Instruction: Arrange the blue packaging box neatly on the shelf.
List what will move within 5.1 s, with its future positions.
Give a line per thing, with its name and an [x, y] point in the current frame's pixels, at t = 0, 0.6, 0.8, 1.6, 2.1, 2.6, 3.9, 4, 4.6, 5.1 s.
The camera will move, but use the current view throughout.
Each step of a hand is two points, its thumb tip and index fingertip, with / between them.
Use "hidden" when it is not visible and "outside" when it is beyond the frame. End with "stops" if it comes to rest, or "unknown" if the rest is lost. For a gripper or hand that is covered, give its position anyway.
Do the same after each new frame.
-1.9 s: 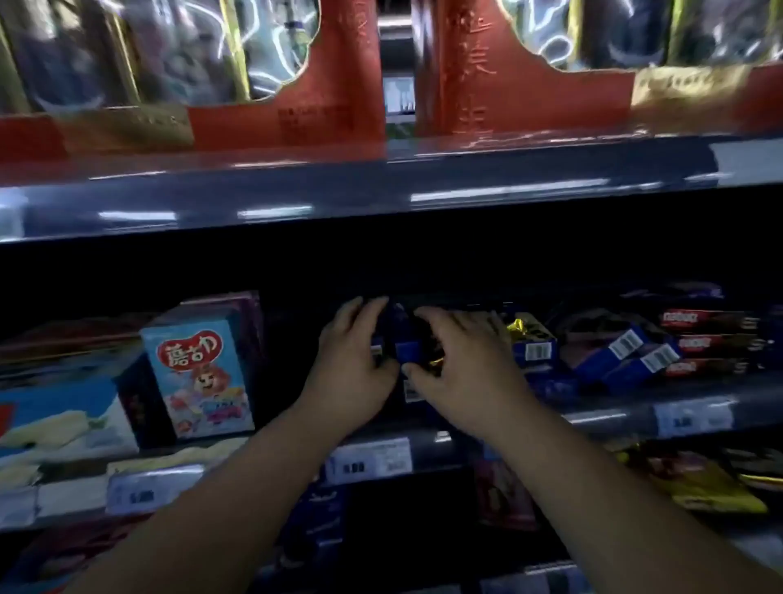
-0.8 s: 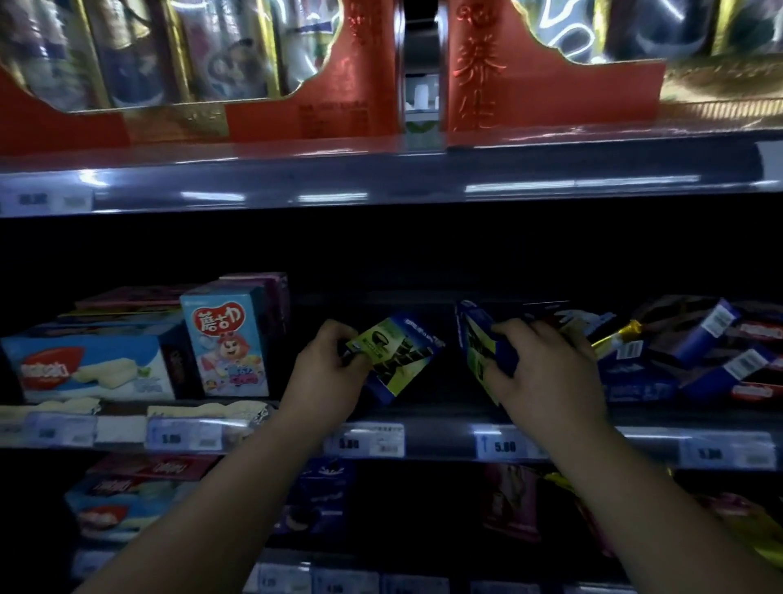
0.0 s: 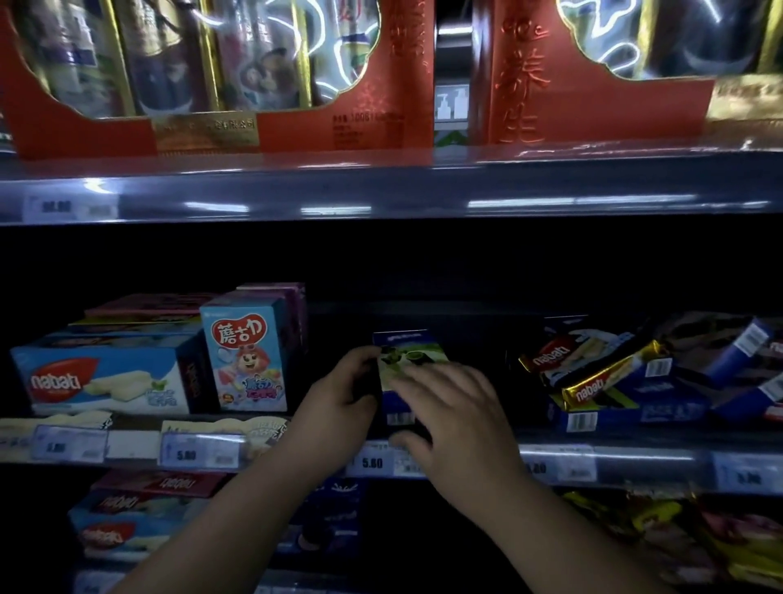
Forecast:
green and blue wafer box: [409, 365] [434, 368] [412, 375] [412, 375] [412, 375] [412, 375] [426, 357] [418, 363] [408, 364] [401, 362]
gold Nabati wafer packet: [609, 374] [609, 374] [649, 365] [617, 352] [644, 574] [551, 535] hidden hidden hidden hidden
green and blue wafer box: [593, 412] [593, 412] [593, 412] [593, 412] [593, 412] [593, 412] [575, 390] [567, 388] [472, 385] [476, 388]
left hand: [367, 395]/[390, 351] [453, 392]/[442, 331] [566, 404]/[555, 333] [603, 382]/[580, 338] outside/[576, 543] [544, 579]/[518, 528] [492, 416]/[471, 364] [463, 408]/[441, 353] [399, 402]/[393, 348] [411, 407]/[395, 343]
right hand: [392, 433]/[391, 377] [469, 411]/[482, 351] [579, 389]/[594, 346] [684, 382]/[701, 355] outside [586, 585]/[593, 530] [564, 452]/[571, 416] [556, 448]/[561, 414] [450, 433]/[462, 380] [471, 439]/[472, 384]

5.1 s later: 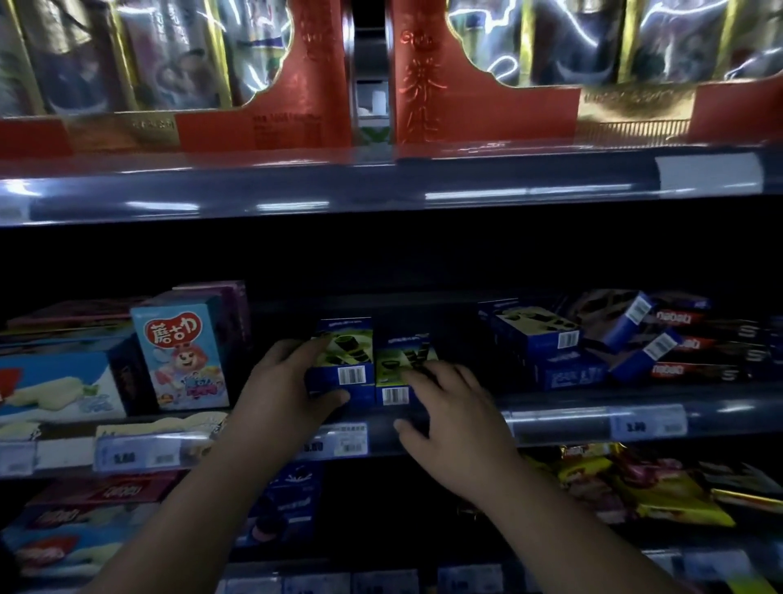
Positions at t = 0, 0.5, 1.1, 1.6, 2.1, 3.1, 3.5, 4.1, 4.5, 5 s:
green and blue wafer box: [346, 393] [322, 397] stops
green and blue wafer box: [344, 353] [323, 357] stops
cream and blue wafer box: [536, 328] [533, 321] [534, 338] [468, 357] [455, 362] [466, 388] stops
cream and blue wafer box: [565, 369] [565, 369] [565, 369] [565, 369] [565, 369] [497, 344] [456, 313] [463, 345] [472, 345] [472, 345]
pink and blue wafer box: [614, 317] [614, 317] [614, 317] [614, 317] [614, 317] [614, 317] [614, 317] [614, 317] [634, 308] [675, 297]
left hand: [343, 391]/[327, 334] [538, 370]/[528, 316] [539, 349]/[538, 334] [448, 395]/[443, 378] [438, 410]/[435, 375] [422, 305]/[428, 305] [441, 315]/[423, 313] [454, 372]/[448, 334] [578, 356]/[563, 321] [649, 371]/[625, 317]
right hand: [398, 415]/[401, 367] [533, 363]/[547, 320] [562, 380]/[557, 343] [487, 401]/[485, 391] [480, 384]/[484, 363] [566, 359]/[559, 331] [485, 344]/[506, 289] [475, 374]/[475, 336] [597, 345]/[617, 290] [681, 342]/[702, 315]

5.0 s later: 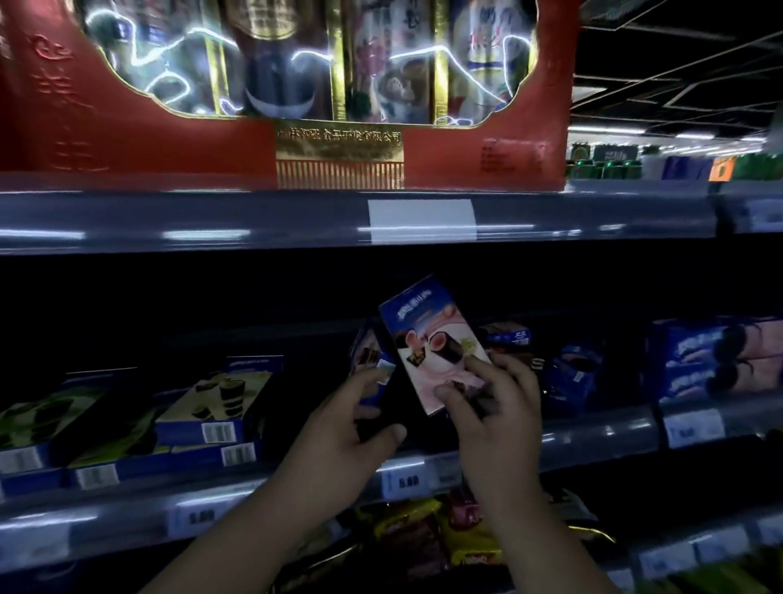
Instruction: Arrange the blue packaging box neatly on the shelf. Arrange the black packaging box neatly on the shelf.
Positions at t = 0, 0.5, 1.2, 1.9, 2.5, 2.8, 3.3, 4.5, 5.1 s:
pink and blue wafer box: [432, 343] [321, 396] [302, 438] stops
pink and blue wafer box: [371, 358] [371, 358] [367, 380] [365, 394] [291, 397] [303, 404] [306, 396] stops
stack of black Nabati wafer packs: [526, 365] [526, 365] [526, 365] [526, 365] [526, 365] [526, 365] [492, 380] [467, 382] [455, 365]
left hand: [403, 425]/[389, 364] [266, 455]/[259, 404] [240, 436]/[229, 404] [249, 442]/[230, 410] [238, 438]/[231, 403] [266, 444]/[268, 399] [484, 397]/[462, 345] [476, 348]/[457, 362] [470, 381]/[425, 320]
right hand: [440, 390]/[456, 361] [335, 438]/[330, 402] [364, 395]/[370, 365] [356, 408]/[384, 373] [286, 435]/[297, 392] [319, 441]/[340, 375] [551, 401]/[555, 355] [497, 372]/[511, 321] [484, 400]/[510, 306]

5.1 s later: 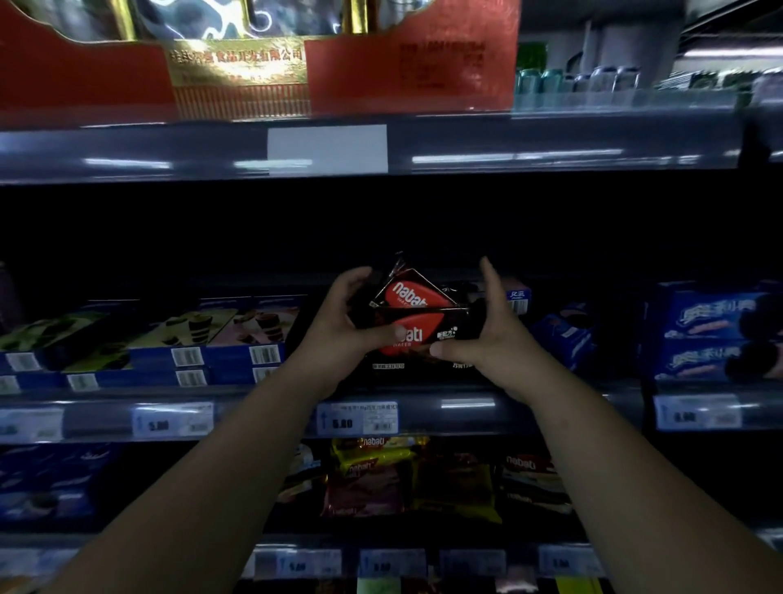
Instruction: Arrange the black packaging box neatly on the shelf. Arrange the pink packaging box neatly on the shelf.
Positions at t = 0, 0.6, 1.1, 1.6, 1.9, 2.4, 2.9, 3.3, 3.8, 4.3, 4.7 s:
stack of black Nabati wafer packs: [418, 318] [415, 326] [421, 312] [562, 444] [610, 551] [646, 481] [627, 461] hidden hidden hidden hidden
pink and blue Oreo carton: [566, 337] [566, 337] [566, 337] [566, 337] [566, 337] [566, 337] [566, 337] [566, 337] [504, 338] [503, 347] [470, 345]
left hand: [407, 331]/[376, 267] [415, 372]/[366, 273] [385, 306]/[355, 275] [518, 435]/[487, 393] [586, 520]/[561, 507] [630, 458]/[624, 466] [625, 446]/[590, 426] [621, 469]/[633, 471] [492, 356]/[497, 330] [473, 314]/[481, 308] [438, 343]/[441, 326]
right hand: [426, 353]/[476, 256] [420, 373]/[455, 272] [442, 316]/[471, 276] [623, 470]/[646, 444] [669, 565]/[681, 556] [696, 475]/[689, 467] [680, 441]/[673, 430] [621, 478]/[610, 470] [512, 346]/[515, 305] [527, 350]/[529, 303] [539, 333]/[543, 290]

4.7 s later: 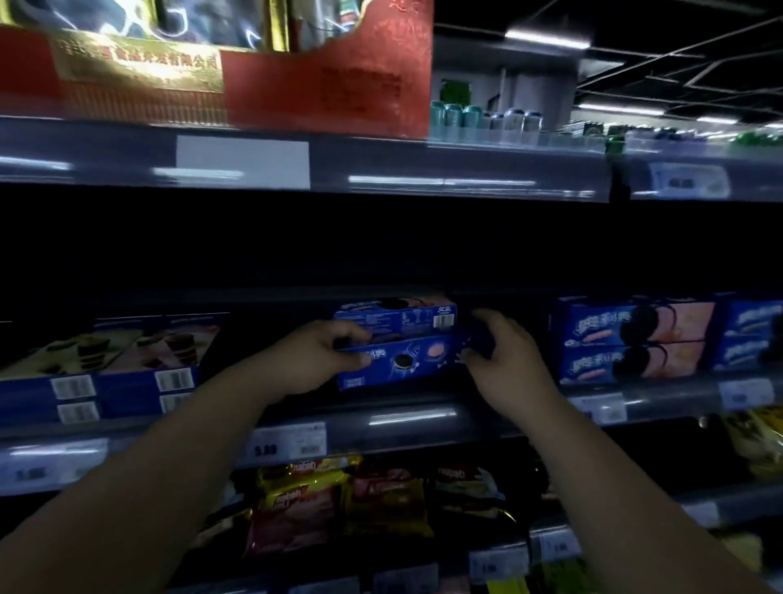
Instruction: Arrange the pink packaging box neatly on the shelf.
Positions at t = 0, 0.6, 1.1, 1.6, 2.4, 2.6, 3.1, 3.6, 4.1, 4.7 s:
pink and blue Oreo carton: [401, 360] [390, 347] [389, 368] [385, 361] [381, 368] [387, 369] [373, 372] stops
pink and blue Oreo carton: [396, 316] [396, 316] [396, 316] [396, 316] [390, 317] [390, 318] [380, 320] [379, 317] [383, 290] [373, 328]
left hand: [369, 360]/[372, 342] [335, 345]/[323, 323] [343, 373]/[328, 320] [340, 371]/[328, 315] [335, 349]/[327, 347] [335, 344]/[331, 343] [344, 318]/[329, 299] [348, 297]/[330, 283] [357, 321]/[330, 251] [323, 361]/[300, 293]
right hand: [463, 346]/[466, 305] [450, 364]/[456, 327] [437, 367]/[454, 317] [447, 378]/[449, 326] [429, 306]/[422, 305] [427, 314]/[421, 300] [429, 313]/[429, 308] [426, 330]/[432, 310] [418, 335]/[445, 260] [433, 366]/[445, 296]

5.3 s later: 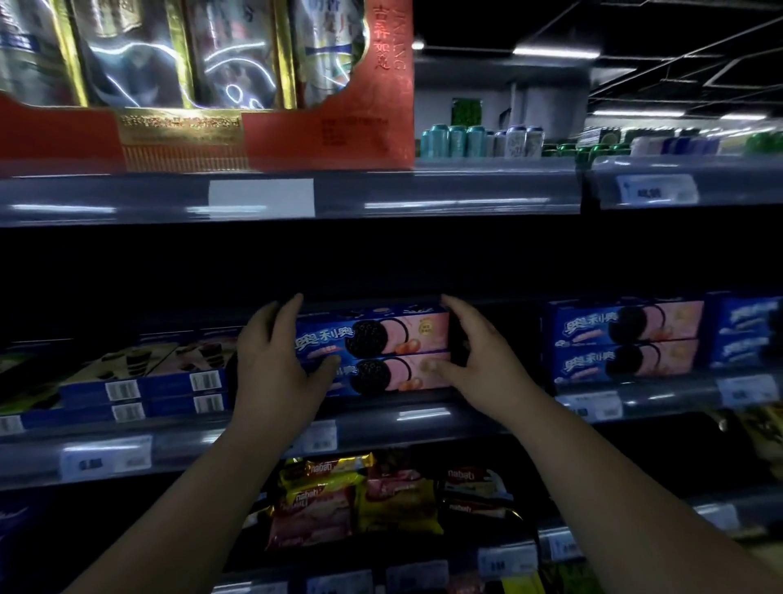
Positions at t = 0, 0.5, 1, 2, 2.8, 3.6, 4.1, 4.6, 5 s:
pair of pink and blue Oreo cartons: [624, 340] [624, 340] [613, 338] [534, 340] [506, 342] stops
pair of brown and blue Oreo cartons: [744, 331] [744, 331] [744, 331] [744, 331] [744, 331] [720, 331] [673, 328] [678, 326] [707, 324]
left hand: [336, 354]/[300, 292] [554, 332]/[536, 274] [593, 362]/[571, 295] [443, 375]/[420, 321] [677, 369]/[657, 301] [762, 349]/[743, 286] [686, 347]/[670, 284] [636, 360]/[633, 299] [759, 368]/[762, 305]
right hand: [426, 361]/[444, 290] [633, 338]/[660, 290] [645, 351]/[678, 284] [506, 362]/[534, 286] [702, 362]/[745, 296] outside [731, 346]/[750, 286] [674, 345]/[685, 280] [781, 359]/outside

